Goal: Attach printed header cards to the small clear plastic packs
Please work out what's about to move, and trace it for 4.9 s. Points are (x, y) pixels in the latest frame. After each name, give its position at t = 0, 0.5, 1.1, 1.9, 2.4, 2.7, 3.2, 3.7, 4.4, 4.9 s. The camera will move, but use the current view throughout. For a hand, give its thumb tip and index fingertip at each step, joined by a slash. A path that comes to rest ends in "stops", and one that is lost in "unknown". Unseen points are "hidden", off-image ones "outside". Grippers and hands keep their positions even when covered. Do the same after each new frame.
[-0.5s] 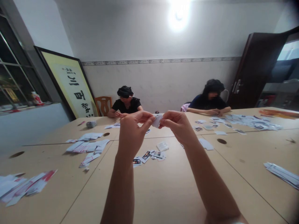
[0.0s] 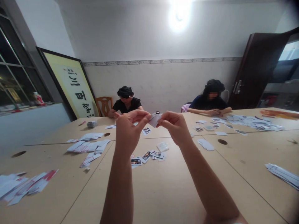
printed header card sticker: (154, 118) (151, 112) (148, 113) (143, 112) (137, 111) (133, 110) (131, 109) (128, 106) (136, 102) (150, 107)
white backing paper: (155, 121) (155, 120) (155, 120) (154, 119) (151, 120) (148, 120) (147, 118) (146, 113) (208, 144) (207, 143)
left hand: (152, 116)/(151, 117) (150, 113)/(148, 114) (146, 111)/(143, 113) (140, 108)/(136, 111) (132, 106)/(127, 110) (128, 104)/(121, 109) (126, 103)/(118, 109) (121, 101)/(115, 108) (135, 101)/(132, 104) (146, 107)/(150, 107)
right hand: (157, 121)/(160, 123) (158, 122)/(160, 123) (158, 122)/(162, 123) (159, 122)/(163, 123) (159, 122)/(163, 123) (159, 122)/(163, 123) (160, 121)/(164, 123) (158, 119)/(161, 121) (202, 129)/(202, 131) unknown

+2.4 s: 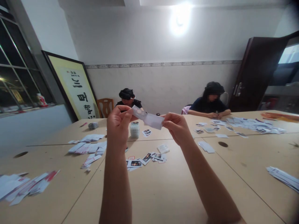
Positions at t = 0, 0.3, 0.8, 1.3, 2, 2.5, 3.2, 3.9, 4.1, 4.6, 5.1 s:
printed header card sticker: (139, 113) (135, 112) (133, 111) (131, 108) (139, 104) (151, 109) (151, 116) (159, 117) (159, 116) (162, 116) (172, 113)
white backing paper: (154, 121) (151, 121) (150, 120) (149, 115) (209, 146) stops
left hand: (134, 108)/(130, 111) (131, 107)/(124, 111) (129, 105)/(121, 111) (124, 104)/(118, 110) (137, 104)/(135, 107) (148, 109)/(151, 109) (156, 120)/(152, 113) (158, 115)/(156, 113) (156, 115)/(155, 114) (160, 116)/(155, 114) (166, 137)/(164, 136)
right hand: (160, 123)/(164, 125) (160, 124)/(164, 125) (161, 123)/(165, 124) (159, 121)/(162, 123) (203, 131)/(203, 133) unknown

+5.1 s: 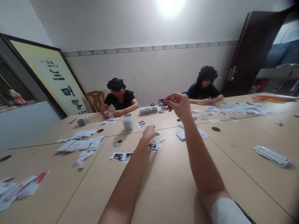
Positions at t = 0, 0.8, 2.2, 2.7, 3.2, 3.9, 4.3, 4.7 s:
printed header card sticker: (163, 103) (169, 86) (173, 83) (174, 80) (175, 83) (173, 80) (175, 81) (176, 82)
small clear plastic pack: (158, 139) (153, 114) (156, 111) (156, 112) (158, 113) stops
left hand: (160, 128)/(158, 126) (160, 122)/(152, 111) (162, 119)/(155, 107) (162, 119)/(154, 106) (162, 121)/(156, 107) (162, 120)/(154, 107) (162, 121)/(156, 108) (164, 122)/(156, 107)
right hand: (164, 100)/(166, 101) (161, 102)/(168, 86) (161, 102)/(176, 81) (159, 102)/(179, 78) stops

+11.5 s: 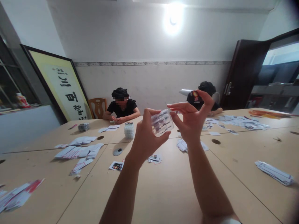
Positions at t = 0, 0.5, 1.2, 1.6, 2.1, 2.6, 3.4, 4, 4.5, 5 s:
printed header card sticker: (192, 96) (189, 97) (173, 108) (167, 108) (176, 100) (175, 107) (179, 111) (180, 113) (179, 115) (178, 115)
left hand: (168, 131)/(161, 115) (167, 135)/(161, 116) (165, 135)/(160, 116) (164, 133)/(158, 116) (164, 136)/(161, 118) (171, 137)/(164, 117) (171, 135)/(163, 116) (170, 134)/(161, 115) (169, 132)/(158, 114) (168, 131)/(156, 113)
right hand: (170, 115)/(196, 94) (168, 118)/(193, 98) (166, 118)/(171, 111) (166, 116)/(167, 108) (165, 117)/(180, 99) (172, 114)/(176, 104) (172, 114)/(181, 109) (174, 114)/(181, 110) (173, 115)/(180, 112) (173, 115)/(180, 112)

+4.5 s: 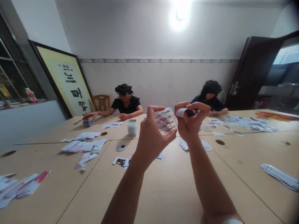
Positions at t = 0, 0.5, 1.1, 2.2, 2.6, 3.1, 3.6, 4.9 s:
printed header card sticker: (186, 113) (185, 113) (185, 110) (192, 102) (191, 108) (192, 110) (190, 110) (176, 105)
small clear plastic pack: (165, 121) (164, 120) (159, 118) (162, 120) (161, 120) (160, 119) (152, 116) (157, 135)
left hand: (174, 130)/(164, 111) (173, 129)/(161, 110) (171, 127)/(157, 109) (170, 130)/(162, 109) (171, 129)/(160, 109) (171, 129)/(158, 109) (163, 125)/(148, 105) (165, 115)/(164, 117)
right hand: (179, 113)/(188, 110) (179, 113)/(187, 110) (175, 115)/(190, 107) (174, 115)/(201, 100) (175, 114)/(196, 107) (175, 114)/(196, 107) (172, 116)/(195, 107) (166, 114)/(178, 102)

